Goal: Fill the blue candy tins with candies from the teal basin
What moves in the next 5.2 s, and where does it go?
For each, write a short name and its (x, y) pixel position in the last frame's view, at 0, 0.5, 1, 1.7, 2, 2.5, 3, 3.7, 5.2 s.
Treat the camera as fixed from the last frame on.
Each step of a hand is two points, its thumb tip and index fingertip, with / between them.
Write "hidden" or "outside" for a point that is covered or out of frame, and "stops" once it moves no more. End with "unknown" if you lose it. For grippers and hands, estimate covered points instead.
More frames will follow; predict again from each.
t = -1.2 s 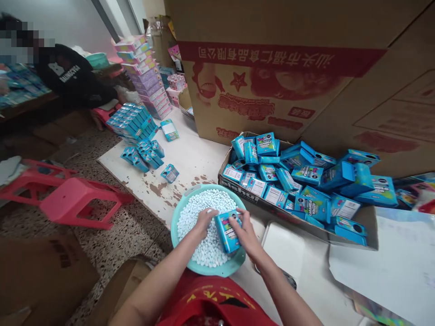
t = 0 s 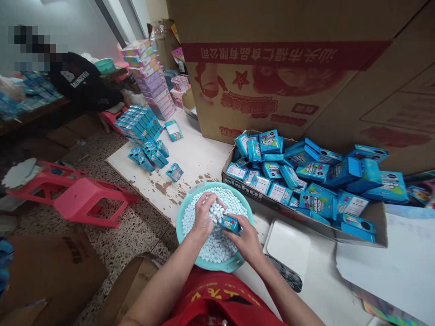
blue candy tin: (230, 224) (230, 225) (231, 221) (229, 220) (228, 222) (228, 222) (240, 220) (235, 223) (230, 225)
left hand: (217, 195)/(215, 199) (217, 195)/(215, 201) (219, 195)/(217, 200) (220, 195)/(219, 201) (220, 197)/(219, 202) (220, 196)/(219, 200) (219, 201)/(218, 201) (221, 212)/(218, 215) (212, 192)/(214, 206)
right hand: (226, 230)/(225, 216) (223, 230)/(225, 217) (226, 226)/(228, 214) (226, 226)/(228, 214) (225, 227)/(227, 215) (224, 226)/(225, 216) (236, 227)/(240, 214) (235, 229)/(238, 217) (226, 230)/(228, 219)

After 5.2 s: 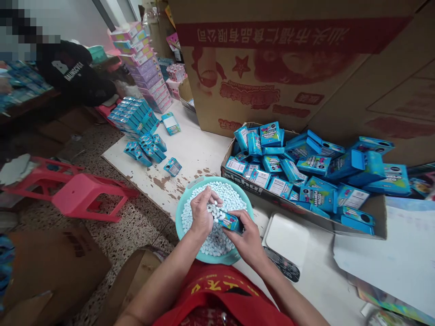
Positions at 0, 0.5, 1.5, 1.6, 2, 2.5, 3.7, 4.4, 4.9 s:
blue candy tin: (228, 220) (229, 216) (231, 219) (230, 220) (232, 220) (276, 224) (292, 233) stops
left hand: (210, 187)/(213, 201) (214, 185)/(217, 196) (218, 188)/(218, 202) (218, 188)/(218, 202) (231, 195)/(228, 207) (217, 200)/(215, 207) (225, 211)/(222, 206) stops
right hand: (225, 225)/(226, 214) (227, 224)/(229, 213) (229, 226)/(231, 216) (230, 226)/(232, 216) (228, 226)/(230, 216) (274, 229)/(281, 219) (320, 240)/(303, 236) (299, 241)/(297, 239) (294, 242)/(294, 238)

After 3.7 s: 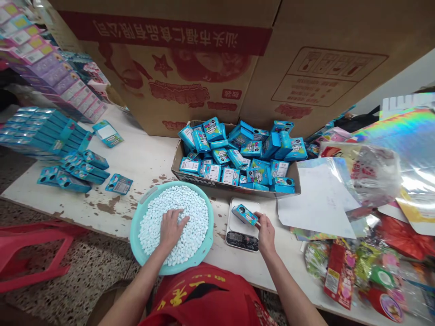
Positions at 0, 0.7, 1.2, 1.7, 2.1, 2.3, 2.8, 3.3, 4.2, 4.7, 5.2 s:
blue candy tin: (245, 215) (244, 215) (245, 215) (245, 215) (245, 215) (245, 215) (246, 215) (245, 216) (242, 213) (232, 209) (222, 215)
left hand: (186, 217)/(183, 212) (185, 217)/(183, 212) (185, 216)/(183, 212) (185, 215)/(183, 211) (185, 215)/(183, 211) (184, 215)/(183, 211) (184, 215)/(183, 212) (184, 215)/(182, 211) (184, 215)/(182, 211) (183, 215)/(182, 212) (173, 212)/(173, 214)
right hand: (263, 213)/(254, 214) (251, 219)/(251, 218) (248, 222)/(249, 218) (248, 222)/(249, 218) (254, 223)/(260, 216) (253, 226)/(260, 215) (250, 228)/(255, 218) (243, 222)/(252, 213) (238, 218)/(243, 214) (229, 215)/(234, 208) (218, 224)/(222, 219)

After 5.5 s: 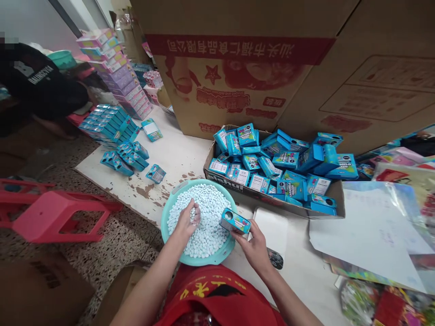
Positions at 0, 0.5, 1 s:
blue candy tin: (235, 223) (221, 223) (224, 220)
left hand: (195, 197)/(197, 205) (208, 191)/(208, 202) (213, 209)/(214, 205)
right hand: (233, 229)/(235, 226) (223, 231)/(225, 225) (225, 228)/(227, 225)

